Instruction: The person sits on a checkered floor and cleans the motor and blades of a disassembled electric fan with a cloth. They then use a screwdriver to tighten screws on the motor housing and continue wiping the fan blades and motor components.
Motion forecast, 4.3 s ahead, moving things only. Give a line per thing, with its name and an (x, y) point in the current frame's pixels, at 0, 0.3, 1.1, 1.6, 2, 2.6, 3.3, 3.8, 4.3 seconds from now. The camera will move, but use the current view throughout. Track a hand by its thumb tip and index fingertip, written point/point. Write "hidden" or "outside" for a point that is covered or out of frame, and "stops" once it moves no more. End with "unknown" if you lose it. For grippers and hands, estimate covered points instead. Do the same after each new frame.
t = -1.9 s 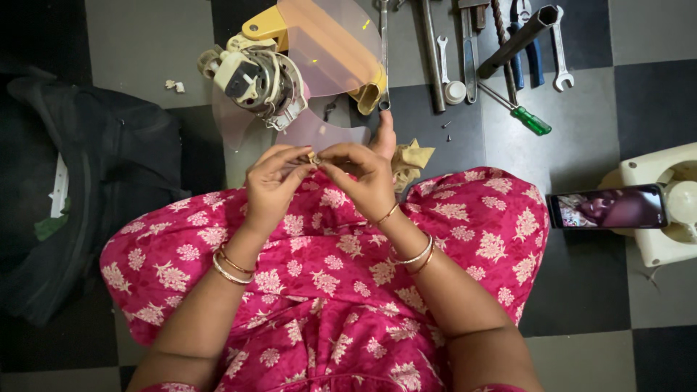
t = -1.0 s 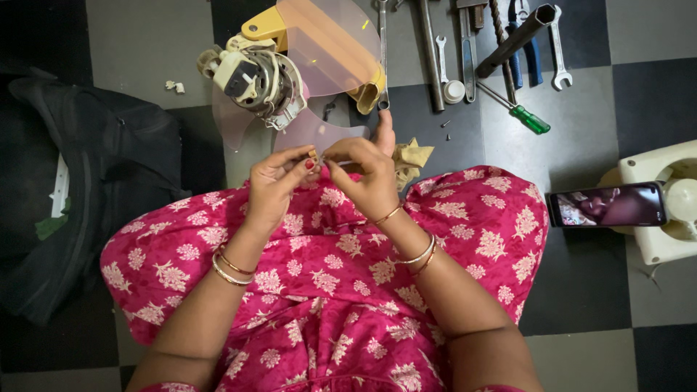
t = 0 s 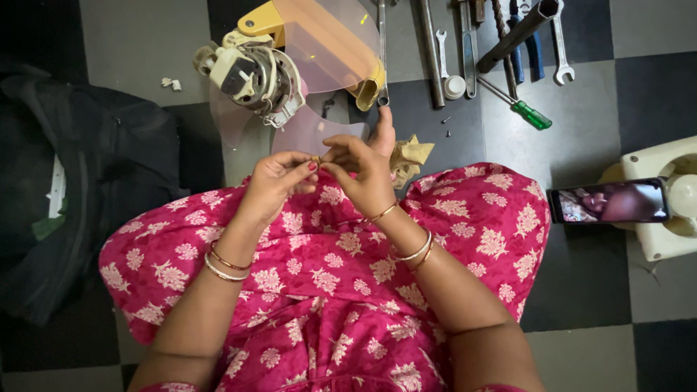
small brass-coloured fitting: (316, 160) (307, 153) (289, 143) (297, 149) (294, 148) (291, 148) (290, 149) (291, 143) (258, 73)
small dark screw: (449, 133) (411, 132) (298, 131) hidden hidden hidden hidden hidden hidden
left hand: (307, 166)/(314, 159) (302, 160)/(309, 156) (282, 152)/(288, 146) (290, 158)/(296, 153) (286, 156)/(293, 153) (286, 155)/(292, 152) (287, 154)/(292, 153) (282, 147)/(284, 142) (236, 103)/(213, 86)
right hand: (342, 162)/(338, 140) (444, 118)/(456, 110) (318, 142)/(312, 139) (312, 151)/(305, 144) (309, 147)/(303, 145) (300, 148)/(297, 142) (300, 151)/(296, 136) (300, 136)/(295, 131) (266, 71)/(265, 70)

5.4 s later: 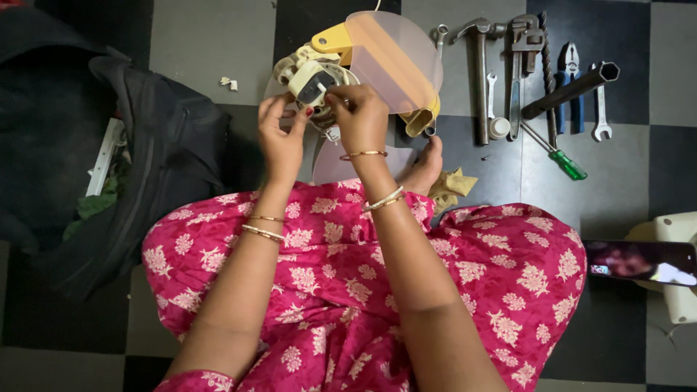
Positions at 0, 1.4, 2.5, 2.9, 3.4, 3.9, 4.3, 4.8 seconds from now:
right hand: (331, 99)/(333, 91) (333, 101)/(332, 95) (335, 101)/(333, 97) (333, 103)/(332, 99) (334, 101)/(332, 96) (332, 102)/(332, 96) (333, 104)/(332, 96) (351, 93)/(343, 76)

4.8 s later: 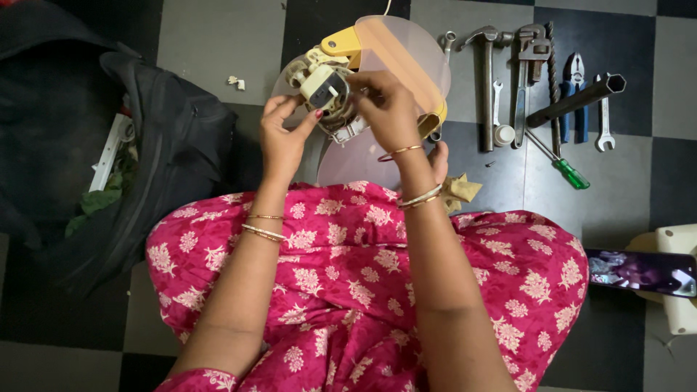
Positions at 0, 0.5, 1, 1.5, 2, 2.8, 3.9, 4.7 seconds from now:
green-handled screwdriver: (558, 162) (558, 162) (558, 162) (558, 162) (558, 162) (572, 156) hidden hidden
right hand: (358, 95)/(351, 79) (339, 100)/(332, 92) (332, 111)/(317, 95) (323, 114)/(317, 100) (327, 116)/(329, 113) (575, 156)/(584, 148) (354, 89)/(355, 70) (325, 83)/(311, 66)

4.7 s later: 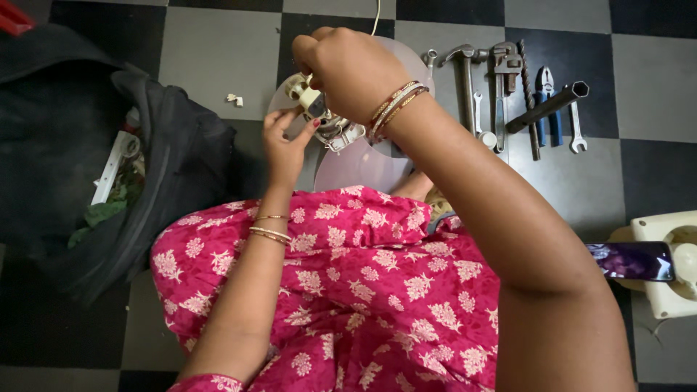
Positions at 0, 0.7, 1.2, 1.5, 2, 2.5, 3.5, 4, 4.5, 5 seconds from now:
right hand: (326, 81)/(313, 66) (308, 105)/(301, 90) (253, 104)/(261, 86) (271, 112)/(268, 101) (278, 126)/(274, 112) (283, 116)/(281, 88) (307, 105)/(310, 85) (316, 104)/(319, 94) (293, 117)/(284, 98) (287, 109)/(285, 103)

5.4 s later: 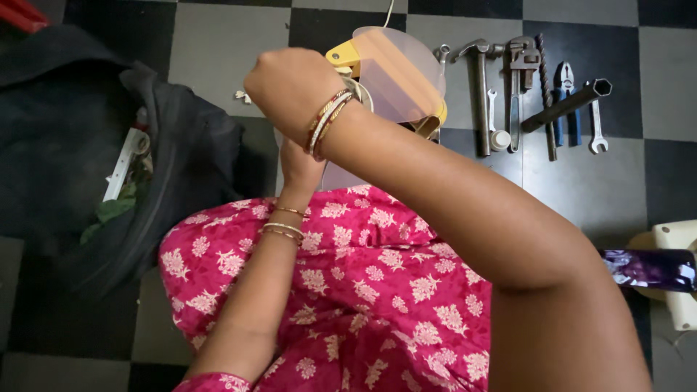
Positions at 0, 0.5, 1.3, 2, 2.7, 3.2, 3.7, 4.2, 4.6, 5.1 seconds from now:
electric fan with yellow base and pink blades: (362, 103) (358, 103) (363, 105) (359, 104) (361, 95) (378, 94) (402, 141) (428, 158) (453, 160) (435, 152)
green-handled screwdriver: hidden hidden hidden (382, 114) (520, 161) (498, 174) (482, 183) (482, 185) (526, 160) (499, 145)
left hand: (328, 135)/(314, 120) (308, 128)/(300, 116) (338, 123)/(330, 101) (342, 127)/(315, 94) (339, 144)/(340, 145) (371, 148)/(373, 149) (388, 201)/(391, 193) (397, 204)/(385, 199) (431, 154)/(432, 102) (387, 157)/(399, 128)
right hand: (283, 95)/(279, 95) (301, 108)/(296, 103) (326, 119)/(325, 117) (383, 113)/(402, 118) (506, 163)/(509, 157) (555, 178)/(552, 170) (486, 163)/(482, 164) (483, 156)/(482, 161) (520, 162)/(522, 163) (482, 132)/(473, 131)

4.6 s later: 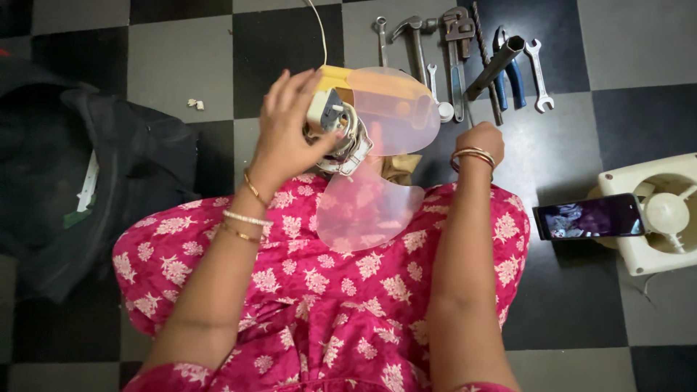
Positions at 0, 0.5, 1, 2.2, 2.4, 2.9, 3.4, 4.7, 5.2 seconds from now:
electric fan with yellow base and pink blades: (357, 139) (344, 134) (328, 129) (321, 125) stops
green-handled screwdriver: (474, 131) (414, 119) hidden hidden hidden hidden (303, 127) (312, 156) (308, 156)
left hand: (335, 135)/(322, 82) (295, 144)/(301, 113) (254, 153)/(257, 112) (250, 152)/(258, 111) (249, 152)/(258, 111) (251, 149)/(248, 130) (254, 149)/(253, 143) (257, 147)/(257, 141) (258, 149)/(259, 140)
right hand: (468, 134)/(471, 135) (394, 107)/(386, 108) (274, 151)/(276, 134) (266, 161)/(259, 122) (262, 151)/(263, 116) (260, 144)/(264, 128) (269, 147)/(277, 121) (323, 169)/(323, 161) (319, 167)/(311, 158)

